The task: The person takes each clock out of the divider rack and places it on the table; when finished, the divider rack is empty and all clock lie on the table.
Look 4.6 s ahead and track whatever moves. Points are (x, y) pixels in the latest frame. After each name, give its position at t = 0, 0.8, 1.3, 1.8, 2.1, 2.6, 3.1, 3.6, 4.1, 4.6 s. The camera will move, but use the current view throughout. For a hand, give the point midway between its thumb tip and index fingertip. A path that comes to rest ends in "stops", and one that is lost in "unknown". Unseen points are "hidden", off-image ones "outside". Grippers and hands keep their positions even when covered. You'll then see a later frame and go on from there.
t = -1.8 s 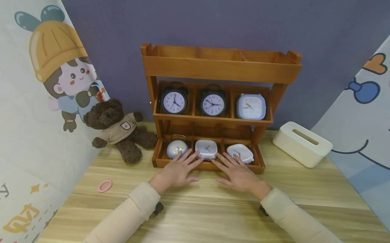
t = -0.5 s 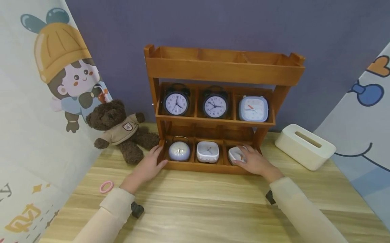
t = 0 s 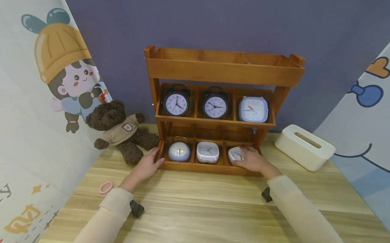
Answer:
small white square clock with orange hand: (238, 155) (241, 154) (252, 157) (273, 156) (275, 155) (270, 155) (270, 154) (267, 151) (272, 153) (272, 153)
right hand: (239, 155) (245, 151) (256, 153) (277, 152) (279, 151) (276, 152) (275, 151) (267, 150) (232, 149) (212, 151)

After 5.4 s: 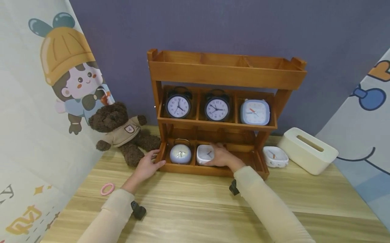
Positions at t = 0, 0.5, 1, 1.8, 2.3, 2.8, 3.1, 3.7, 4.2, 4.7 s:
white square clock with gray hands: (206, 155) (206, 155) (215, 151) (253, 161) (279, 167) (286, 174) (284, 176) stops
right hand: (209, 154) (209, 155) (218, 152) (257, 162) (284, 169) (291, 176) (289, 178) (287, 179) (275, 172) (245, 162)

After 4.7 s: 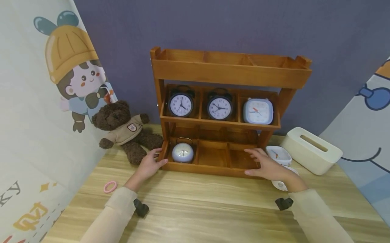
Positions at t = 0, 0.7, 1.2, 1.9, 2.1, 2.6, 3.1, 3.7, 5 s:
round silver clock with wire handle: (183, 153) (183, 153) (183, 153) (181, 152) (180, 152) (180, 152) (181, 149) (199, 153) (267, 194)
right hand: (247, 162) (206, 152) (189, 151) (181, 151) (179, 151) (180, 152) (181, 148) (198, 151) (267, 193)

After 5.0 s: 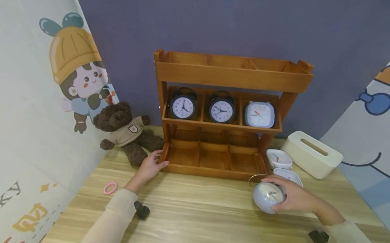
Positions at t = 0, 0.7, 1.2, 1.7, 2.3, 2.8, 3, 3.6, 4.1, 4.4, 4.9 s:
light blue square clock: (260, 115) (260, 115) (260, 115) (260, 115) (260, 115) (258, 114) (257, 113) (257, 112) (260, 110) (260, 109) (255, 126)
right hand: (268, 197) (268, 198) (268, 198) (265, 163) (264, 123) (262, 114) (261, 112) (261, 111) (265, 106) (265, 106) (259, 121)

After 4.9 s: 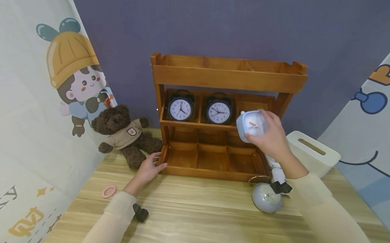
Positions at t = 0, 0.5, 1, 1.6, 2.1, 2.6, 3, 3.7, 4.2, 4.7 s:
light blue square clock: (252, 126) (241, 155) (232, 179) (231, 191) (232, 193) (234, 195) (235, 195) (239, 196) stops
right hand: (256, 122) (242, 152) (231, 177) (230, 190) (232, 193) (234, 195) (235, 196) (230, 175) (221, 141) (220, 117)

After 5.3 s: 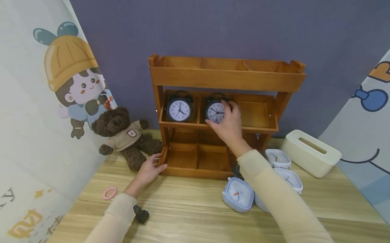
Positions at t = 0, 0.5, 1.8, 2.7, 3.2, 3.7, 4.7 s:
black twin-bell alarm clock: (216, 112) (216, 111) (213, 124) (207, 161) (202, 184) (204, 191) (204, 193)
right hand: (216, 110) (216, 109) (211, 121) (204, 162) (199, 185) (201, 193) (201, 194)

